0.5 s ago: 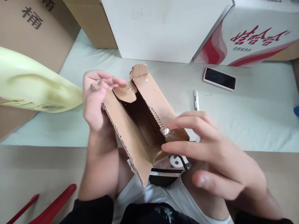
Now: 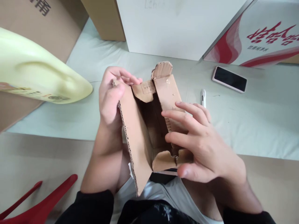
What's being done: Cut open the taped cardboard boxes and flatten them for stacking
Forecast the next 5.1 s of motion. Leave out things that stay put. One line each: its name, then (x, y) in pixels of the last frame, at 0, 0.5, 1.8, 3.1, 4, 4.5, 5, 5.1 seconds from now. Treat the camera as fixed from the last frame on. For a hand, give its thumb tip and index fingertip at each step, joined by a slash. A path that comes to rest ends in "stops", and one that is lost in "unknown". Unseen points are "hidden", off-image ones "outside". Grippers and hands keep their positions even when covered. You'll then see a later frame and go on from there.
small taped cardboard box: (154, 124) (173, 114) (175, 109) (184, 100) (179, 104) (182, 99) stops
white utility knife: (203, 98) (203, 98) (203, 98) hidden (206, 98) (199, 97) (229, 86) (244, 84)
left hand: (126, 82)/(127, 79) (124, 91)/(130, 86) (153, 95)/(142, 72) (160, 101)/(156, 114) (164, 114)/(175, 105) (166, 111)/(182, 105) (166, 110)/(183, 111) (166, 110)/(183, 111)
right hand: (175, 183)/(169, 145) (203, 142)/(213, 117) (227, 140)/(189, 115) (201, 107)/(205, 81) (200, 103)/(201, 102) (200, 109)/(197, 96) (217, 96)/(215, 87) (227, 93)/(224, 84)

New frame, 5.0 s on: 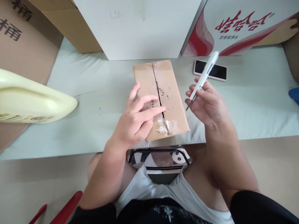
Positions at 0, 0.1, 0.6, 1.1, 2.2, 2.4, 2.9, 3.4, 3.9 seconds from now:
white utility knife: (203, 78) (215, 75) (222, 98) (233, 141) (226, 168) (223, 169) (223, 164) (230, 170) (231, 168)
left hand: (147, 113)/(165, 110) (147, 113)/(165, 110) (148, 113)/(163, 110) (160, 113)/(168, 109) (168, 119)/(166, 109) stops
right hand: (194, 90)/(192, 81) (202, 86)/(199, 77) unknown

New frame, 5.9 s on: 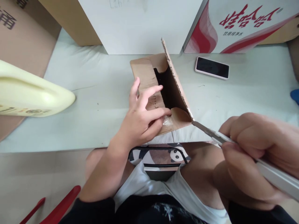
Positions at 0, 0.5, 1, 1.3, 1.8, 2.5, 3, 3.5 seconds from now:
small taped cardboard box: (162, 90) (161, 90) (155, 85) (149, 76) (147, 75) (150, 74) (144, 70) (148, 75)
white utility knife: (252, 162) (251, 161) (249, 133) (198, 90) (200, 99) stops
left hand: (160, 115)/(168, 115) (160, 118)/(168, 120) (146, 114)/(158, 112) (139, 119)/(142, 106) (147, 110)/(143, 105) (151, 111)/(150, 98) unknown
right hand: (223, 141)/(255, 167) (212, 145)/(243, 167) (248, 121)/(297, 132) (193, 97)/(194, 94) (177, 102)/(172, 94) (171, 105)/(168, 97) (180, 99)/(174, 88) (171, 108)/(177, 85)

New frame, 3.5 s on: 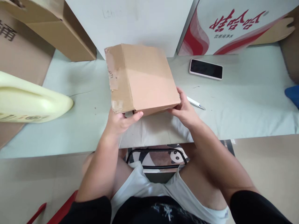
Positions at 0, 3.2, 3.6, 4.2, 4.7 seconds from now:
small taped cardboard box: (143, 80) (157, 124) (157, 120) (137, 90) (145, 69)
left hand: (142, 111)/(138, 98) (130, 104)/(130, 108) (133, 106)/(132, 101) (105, 91)/(105, 85) (99, 86)/(105, 82)
right hand: (166, 110)/(171, 88) (183, 100)/(184, 99) unknown

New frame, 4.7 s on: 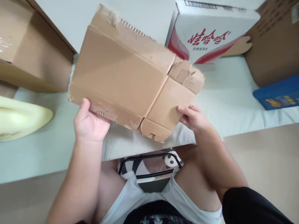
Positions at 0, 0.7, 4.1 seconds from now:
small taped cardboard box: (133, 78) outside (230, 60)
small cardboard box with torn flap: (33, 50) (33, 50) (23, 40)
left hand: (86, 95)/(92, 91) (101, 100)/(106, 102) (15, 70)/outside
right hand: (177, 109)/(179, 114) (290, 61)/(294, 60) (163, 133)/(159, 138)

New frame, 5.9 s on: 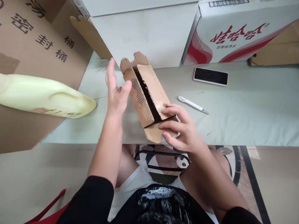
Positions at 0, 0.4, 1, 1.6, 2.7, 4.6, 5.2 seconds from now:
small cardboard box with torn flap: (149, 98) (147, 104) (147, 106) (152, 107) (149, 84) (153, 98) (151, 99)
white utility knife: (192, 105) (192, 105) (192, 105) (192, 105) (192, 105) (208, 107) (195, 115)
left hand: (130, 82)/(121, 69) (118, 91)/(107, 81) (126, 101)/(125, 89) (126, 105)/(126, 90) unknown
right hand: (163, 132)/(158, 129) (167, 129)/(170, 103) (173, 120)/(164, 113) (186, 112)/(178, 101) (172, 123)/(173, 97) (208, 117)/(204, 91) (180, 120)/(182, 102)

